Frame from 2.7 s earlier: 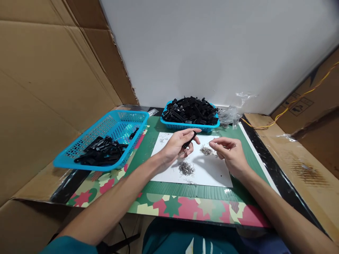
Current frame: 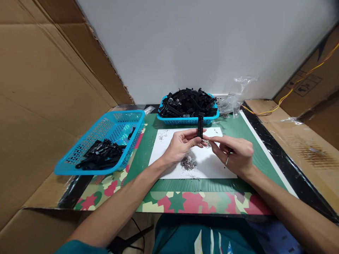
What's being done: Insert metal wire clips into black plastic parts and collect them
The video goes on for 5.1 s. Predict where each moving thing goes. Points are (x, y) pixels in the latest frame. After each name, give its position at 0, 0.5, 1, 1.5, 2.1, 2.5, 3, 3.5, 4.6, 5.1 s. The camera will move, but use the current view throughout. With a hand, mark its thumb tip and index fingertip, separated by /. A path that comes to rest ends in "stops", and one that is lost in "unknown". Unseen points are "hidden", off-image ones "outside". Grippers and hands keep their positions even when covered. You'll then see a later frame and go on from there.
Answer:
black plastic part: (200, 128) (200, 129) (204, 133) (205, 133) (206, 133) (207, 133) (208, 135) (210, 139) (212, 154) (211, 154)
left hand: (204, 138)/(207, 131) (204, 138)/(208, 132) (208, 145)/(208, 136) (206, 144)/(207, 136) (207, 145)/(208, 138) (204, 143)/(205, 139) (201, 138)/(205, 146) (203, 142)/(206, 151) (206, 157)/(206, 152) (207, 157)/(207, 155)
right hand: (213, 141)/(205, 140) (212, 140)/(207, 141) (211, 144)/(204, 145) (208, 142)/(206, 141) (210, 144)/(205, 146) (205, 145)/(202, 144) (208, 144)/(204, 140) (212, 143)/(208, 144) (214, 141)/(205, 143) (205, 141)/(211, 143)

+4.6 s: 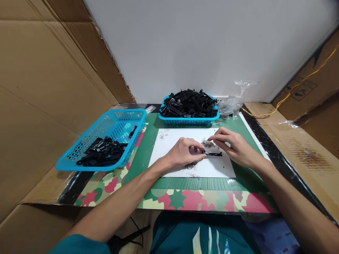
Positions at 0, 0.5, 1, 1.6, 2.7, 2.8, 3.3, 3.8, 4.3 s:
right hand: (214, 141)/(206, 142) (205, 140)/(211, 142) (203, 144)/(209, 148) (205, 141)/(211, 145) (209, 154)/(210, 157) (208, 153)/(211, 158) (211, 153)/(209, 155) (216, 137)/(213, 138) (205, 143)/(209, 147)

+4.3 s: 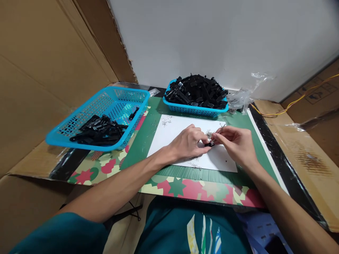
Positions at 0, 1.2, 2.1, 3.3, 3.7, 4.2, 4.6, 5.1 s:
black plastic part: (210, 144) (214, 135) (187, 107) (204, 121) (201, 121) (197, 117) (203, 119) (206, 120)
left hand: (210, 148)/(206, 147) (208, 137)/(207, 134) (189, 112)/(185, 111) (205, 125)/(206, 128) (201, 126)/(201, 129) (198, 121)/(199, 124) (202, 123)/(205, 126) (204, 124)/(208, 128)
right hand: (212, 134)/(214, 138) (247, 116)/(242, 116) (199, 138)/(196, 139) (207, 129)/(211, 126) (200, 143)/(202, 143) (217, 125)/(214, 131) (222, 133)/(221, 134) (225, 124)/(226, 127)

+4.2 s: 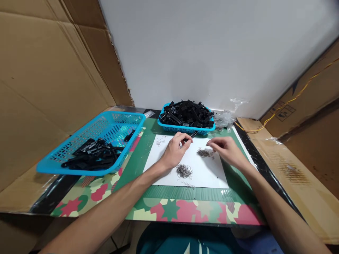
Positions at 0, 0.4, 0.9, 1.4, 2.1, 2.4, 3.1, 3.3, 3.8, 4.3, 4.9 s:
black plastic part: (190, 137) (196, 139) (198, 140) (201, 144) (200, 143) (199, 146) (200, 145) (199, 145) (204, 161) stops
left hand: (192, 141)/(193, 144) (195, 142)/(198, 145) (197, 144)/(201, 146) (208, 155)/(202, 151) (207, 151)/(201, 152) (203, 150)/(201, 154) (201, 148)/(199, 152) (201, 148)/(201, 153) (208, 166)/(208, 163) (208, 164)/(207, 163) (206, 164)/(206, 163)
right hand: (209, 143)/(207, 149) (214, 150)/(214, 151) (215, 142)/(218, 145) (204, 154)/(208, 150) (203, 151)/(203, 147) (202, 156)/(204, 147) (200, 152)/(199, 154) (204, 151)/(205, 154) (212, 161)/(218, 166) (211, 160)/(215, 165) (210, 159)/(214, 164)

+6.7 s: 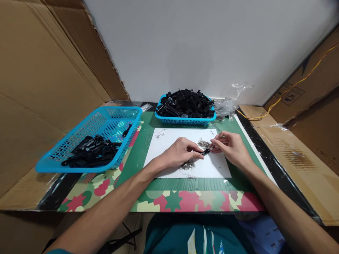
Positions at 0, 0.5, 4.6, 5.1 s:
left hand: (203, 157)/(204, 155) (202, 154)/(204, 153) (161, 76)/(160, 86) (121, 132)/(122, 130)

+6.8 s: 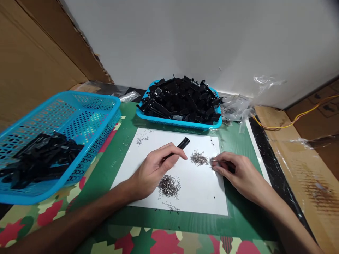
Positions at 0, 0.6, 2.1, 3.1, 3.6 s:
black plastic part: (179, 147) (183, 154) (186, 167) (194, 175) (196, 179)
left hand: (178, 155)/(185, 159) (185, 168)/(190, 172) (198, 187)/(192, 189) (189, 179)/(199, 173) (195, 190)/(198, 178)
right hand: (215, 165)/(214, 168) (209, 167)/(208, 170) (197, 187)/(190, 187) (215, 160)/(218, 168) (207, 174)/(214, 182)

